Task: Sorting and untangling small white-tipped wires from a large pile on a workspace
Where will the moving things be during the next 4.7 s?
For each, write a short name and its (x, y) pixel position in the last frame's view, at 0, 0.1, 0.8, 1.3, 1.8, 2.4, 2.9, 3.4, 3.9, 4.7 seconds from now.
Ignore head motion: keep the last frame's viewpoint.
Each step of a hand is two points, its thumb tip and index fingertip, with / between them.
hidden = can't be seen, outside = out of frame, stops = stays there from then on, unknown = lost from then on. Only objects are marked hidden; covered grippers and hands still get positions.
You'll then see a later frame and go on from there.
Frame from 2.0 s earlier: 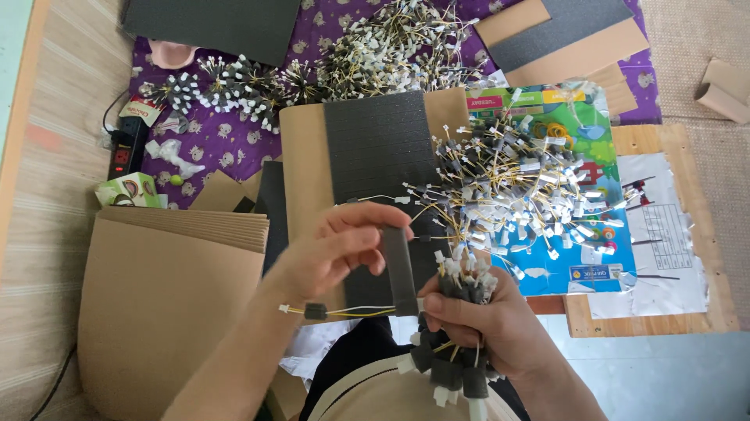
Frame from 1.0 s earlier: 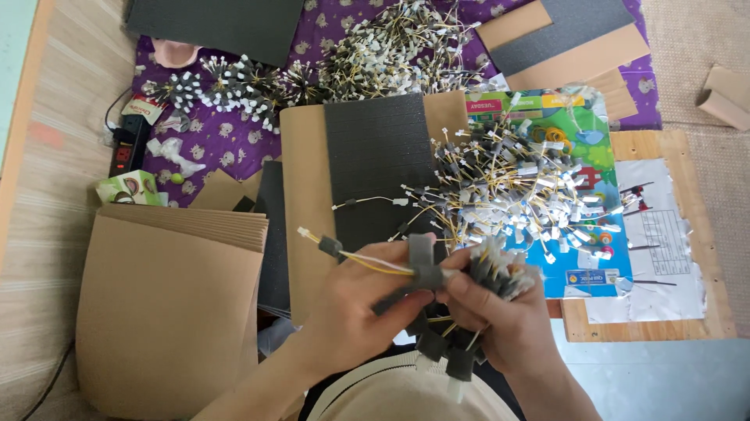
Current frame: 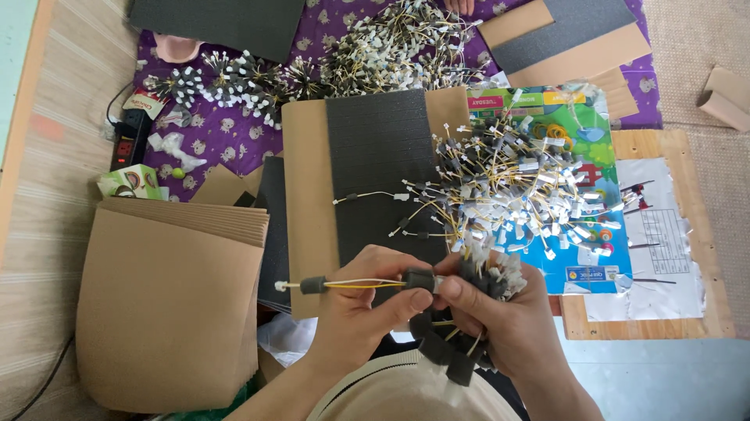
bundle of foam-wrapped wires: (469, 311) (469, 314) (452, 312) (436, 292) (436, 300) (438, 289) stops
left hand: (427, 297)/(425, 275) (426, 295)/(423, 272) (447, 345)/(410, 368) (472, 265)/(450, 257) (432, 235)/(445, 238) (405, 219)/(414, 259) (452, 244)/(440, 235) (441, 248)/(438, 247) (433, 230)/(418, 238) (479, 252)/(455, 217)
right hand: (446, 281)/(441, 269) (442, 285)/(441, 277) (433, 273)/(426, 254) (424, 285)/(431, 227) (451, 250)/(443, 248) (461, 234)/(455, 237) (444, 242)/(440, 239) (432, 246)/(432, 247) (459, 228)/(444, 228) (446, 225)/(422, 231)

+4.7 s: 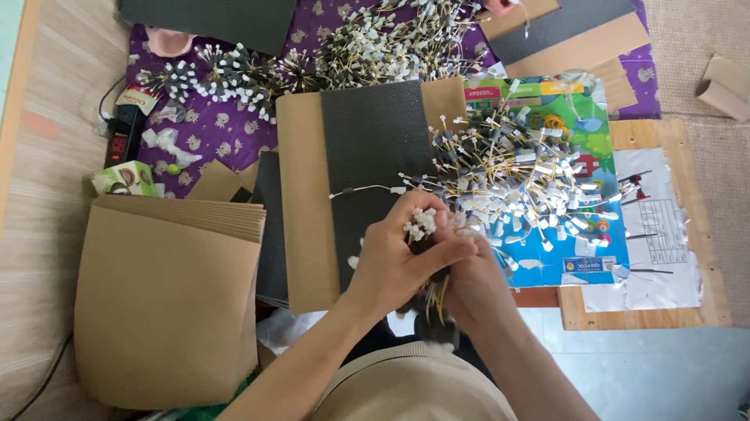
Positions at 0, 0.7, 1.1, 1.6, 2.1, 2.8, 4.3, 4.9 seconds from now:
bundle of foam-wrapped wires: (431, 278) (419, 273) (407, 266) (407, 270) (413, 278) (410, 278) (397, 276) (398, 283)
left hand: (472, 243)/(448, 207) (441, 244)/(429, 226) (429, 225)/(417, 204) (416, 213)/(413, 215) (414, 215)/(426, 219) (427, 227)/(422, 234) (421, 230)/(414, 232) (429, 229)/(422, 233)
right hand: (439, 215)/(415, 222) (442, 200)/(424, 195) (418, 272)/(442, 265) (431, 266)/(428, 271) (436, 255)/(425, 255) (430, 258)/(431, 255) (405, 266)/(412, 258) (380, 306)/(381, 297)

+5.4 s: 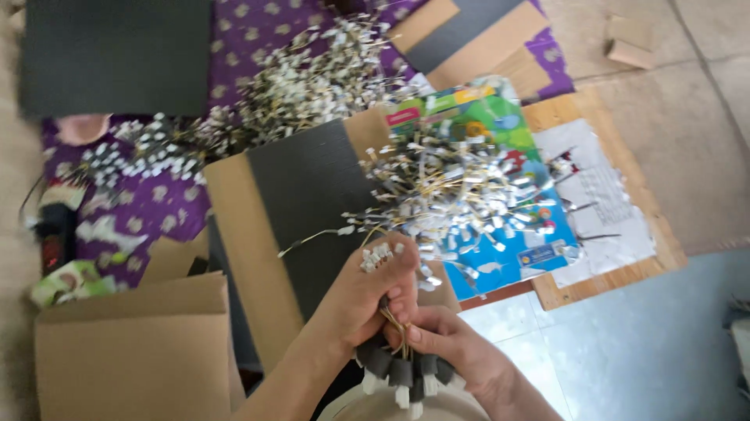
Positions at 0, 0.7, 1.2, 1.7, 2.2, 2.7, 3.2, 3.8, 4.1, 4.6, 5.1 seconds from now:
bundle of foam-wrapped wires: (396, 327) (533, 295) (533, 254) (482, 306) (471, 321) (460, 337) (448, 338) (440, 319) (439, 314) (472, 253) (443, 268)
yellow rubber band: hidden (484, 135) (508, 158) (449, 285) (456, 318) (463, 354) (450, 358) (437, 383) (455, 328) (476, 267) (440, 281)
left hand: (416, 252)/(412, 267) (483, 126)/(470, 120) (504, 164)/(503, 164) (445, 280)/(438, 287) (505, 386)/(471, 381) (426, 348)/(426, 364) (434, 378)/(422, 381) outside (434, 291)/(403, 288) (406, 255)/(415, 256) (397, 260)/(369, 216)
right hand: (404, 330)/(391, 341) (549, 279)/(537, 293) (554, 245)/(541, 256) (504, 322)/(496, 349) (453, 356)/(446, 376) (468, 371)/(456, 376) (453, 361)/(457, 379) (439, 342)/(425, 323) (481, 354)/(469, 329) (473, 283)/(470, 295) (433, 290)/(417, 277)

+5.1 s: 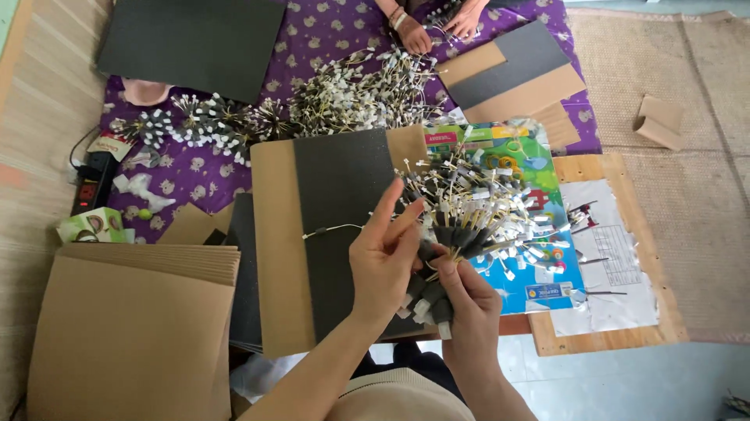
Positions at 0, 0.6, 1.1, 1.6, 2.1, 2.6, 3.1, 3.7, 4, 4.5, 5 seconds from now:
bundle of foam-wrapped wires: (451, 256) (454, 260) (459, 260) (478, 273) (480, 285) (489, 298) (586, 262) (571, 243) (571, 243) (571, 243) hidden
thin wire with white connectors: (336, 228) (336, 228) (336, 228) (336, 228) (336, 228) (336, 228) (336, 228) (336, 228) (336, 228) (337, 212) hidden
yellow rubber band: (451, 256) (455, 258) (462, 256) (488, 270) (497, 284) (506, 299) hidden hidden hidden hidden hidden
left hand: (417, 227)/(398, 183) (427, 212)/(382, 173) (432, 222)/(414, 202) (453, 251)/(456, 230) (465, 286)/(465, 281) (488, 306)/(501, 296) (453, 316)/(449, 296) (392, 316)/(390, 304) (371, 303)/(370, 299) (335, 223)/(330, 207) (396, 252)/(384, 261)
right hand: (444, 263)/(430, 251) (448, 268)/(437, 271) (457, 268)/(448, 278) (480, 279)/(471, 289) (487, 292)/(472, 288) (503, 303)/(494, 287) (593, 262)/(604, 273) (571, 291)/(572, 283) (579, 274)/(577, 282) unknown

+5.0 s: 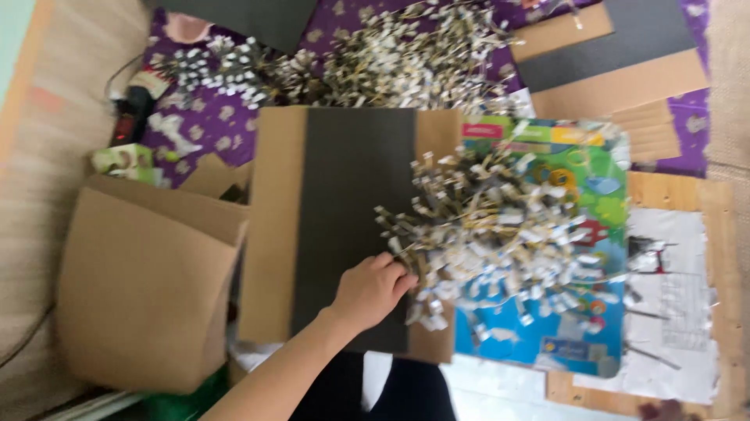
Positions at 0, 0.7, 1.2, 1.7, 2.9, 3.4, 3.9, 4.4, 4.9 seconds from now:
yellow and white wire with connectors: hidden hidden hidden hidden (382, 222) (382, 218) (375, 206) (353, 219) (323, 257)
dark foam strip: hidden hidden hidden hidden (339, 239) (334, 248) (316, 251) (286, 240) (299, 291)
left hand: (412, 280)/(396, 285) (317, 332)/(330, 321) (327, 311)/(338, 288) (325, 293)/(332, 271) (325, 242)/(313, 231) (318, 259)/(317, 252) (298, 252)/(292, 248) (291, 272)/(273, 192) (299, 290)/(297, 286)
right hand: (651, 404)/(657, 403) (478, 333)/(485, 328) (464, 345)/(469, 341) (434, 332)/(441, 328) (379, 249)/(376, 250) (378, 247)/(375, 248) (372, 238)/(365, 244) (351, 259)/(344, 266) (350, 278)/(348, 254)

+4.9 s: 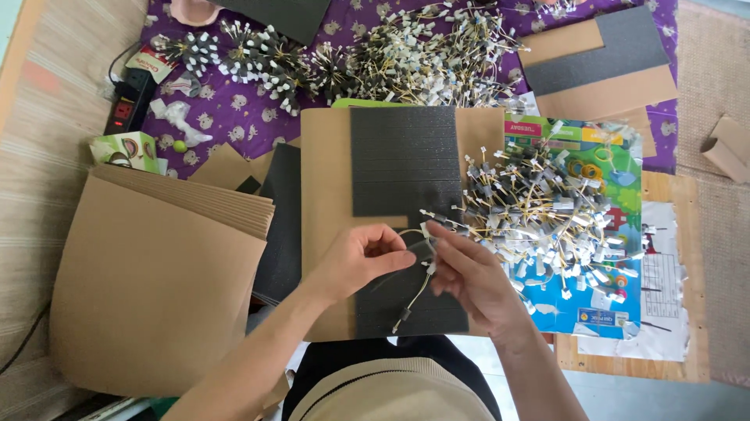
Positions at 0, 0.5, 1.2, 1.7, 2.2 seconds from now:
yellow and white wire with connectors: (409, 232) (395, 219) (403, 229) (390, 293) (413, 244)
dark foam strip: (401, 264) (407, 266) (422, 269) (415, 267) (446, 255)
left hand: (413, 261)/(405, 259) (429, 249)/(411, 255) (409, 240)/(425, 254) (416, 231)/(426, 216) (453, 314)/(458, 290)
right hand: (444, 246)/(429, 227) (440, 252)/(434, 244) (457, 262)/(453, 255) (441, 298)/(438, 295) (461, 262)/(461, 266)

